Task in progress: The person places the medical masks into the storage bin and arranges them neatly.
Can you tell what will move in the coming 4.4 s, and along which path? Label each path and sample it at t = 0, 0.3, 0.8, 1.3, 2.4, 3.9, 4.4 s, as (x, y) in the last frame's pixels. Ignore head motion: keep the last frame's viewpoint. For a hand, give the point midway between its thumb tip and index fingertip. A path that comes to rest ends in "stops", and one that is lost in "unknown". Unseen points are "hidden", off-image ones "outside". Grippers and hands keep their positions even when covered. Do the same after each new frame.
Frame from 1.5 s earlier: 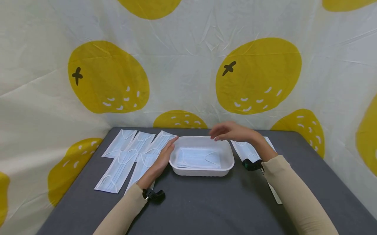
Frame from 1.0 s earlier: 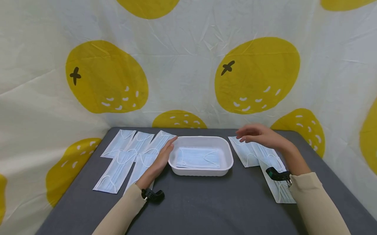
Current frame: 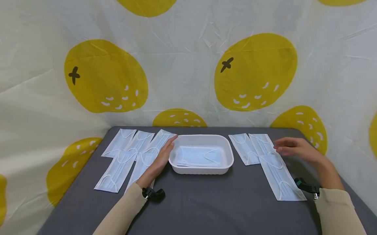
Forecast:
light blue medical mask: (281, 176) (281, 176) (281, 176) (281, 175) (274, 165) (275, 152) (274, 147)
right hand: (281, 147) (285, 150) (285, 155) (284, 156) (282, 149) (281, 143) (281, 137)

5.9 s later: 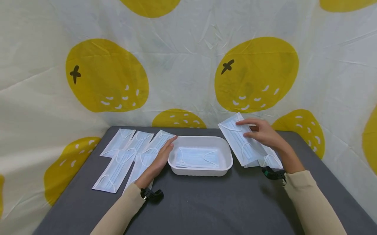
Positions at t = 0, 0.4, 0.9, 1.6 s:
light blue medical mask: (242, 139) (232, 139) (221, 139) (213, 144)
right hand: (244, 129) (233, 129) (221, 129) (210, 135)

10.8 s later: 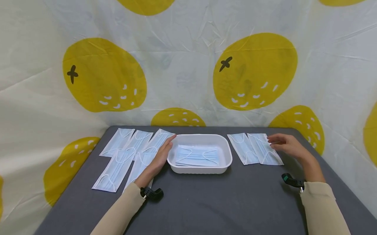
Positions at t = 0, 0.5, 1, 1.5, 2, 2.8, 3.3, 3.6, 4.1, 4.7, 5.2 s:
right hand: (273, 143) (275, 146) (276, 149) (277, 150) (280, 149) (275, 148) (274, 149) (274, 149) (276, 145) (276, 143) (276, 140)

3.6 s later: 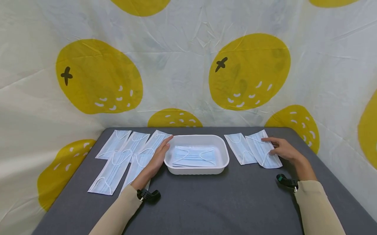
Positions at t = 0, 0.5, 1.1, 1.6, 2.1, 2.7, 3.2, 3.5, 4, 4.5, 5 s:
light blue medical mask: (263, 149) (265, 147) (265, 145) (265, 142) (263, 142) (262, 142) (260, 140) (259, 139) (258, 139) stops
right hand: (270, 148) (272, 144) (272, 142) (271, 139) (270, 138) (269, 138) (267, 136) (266, 135) (265, 134) stops

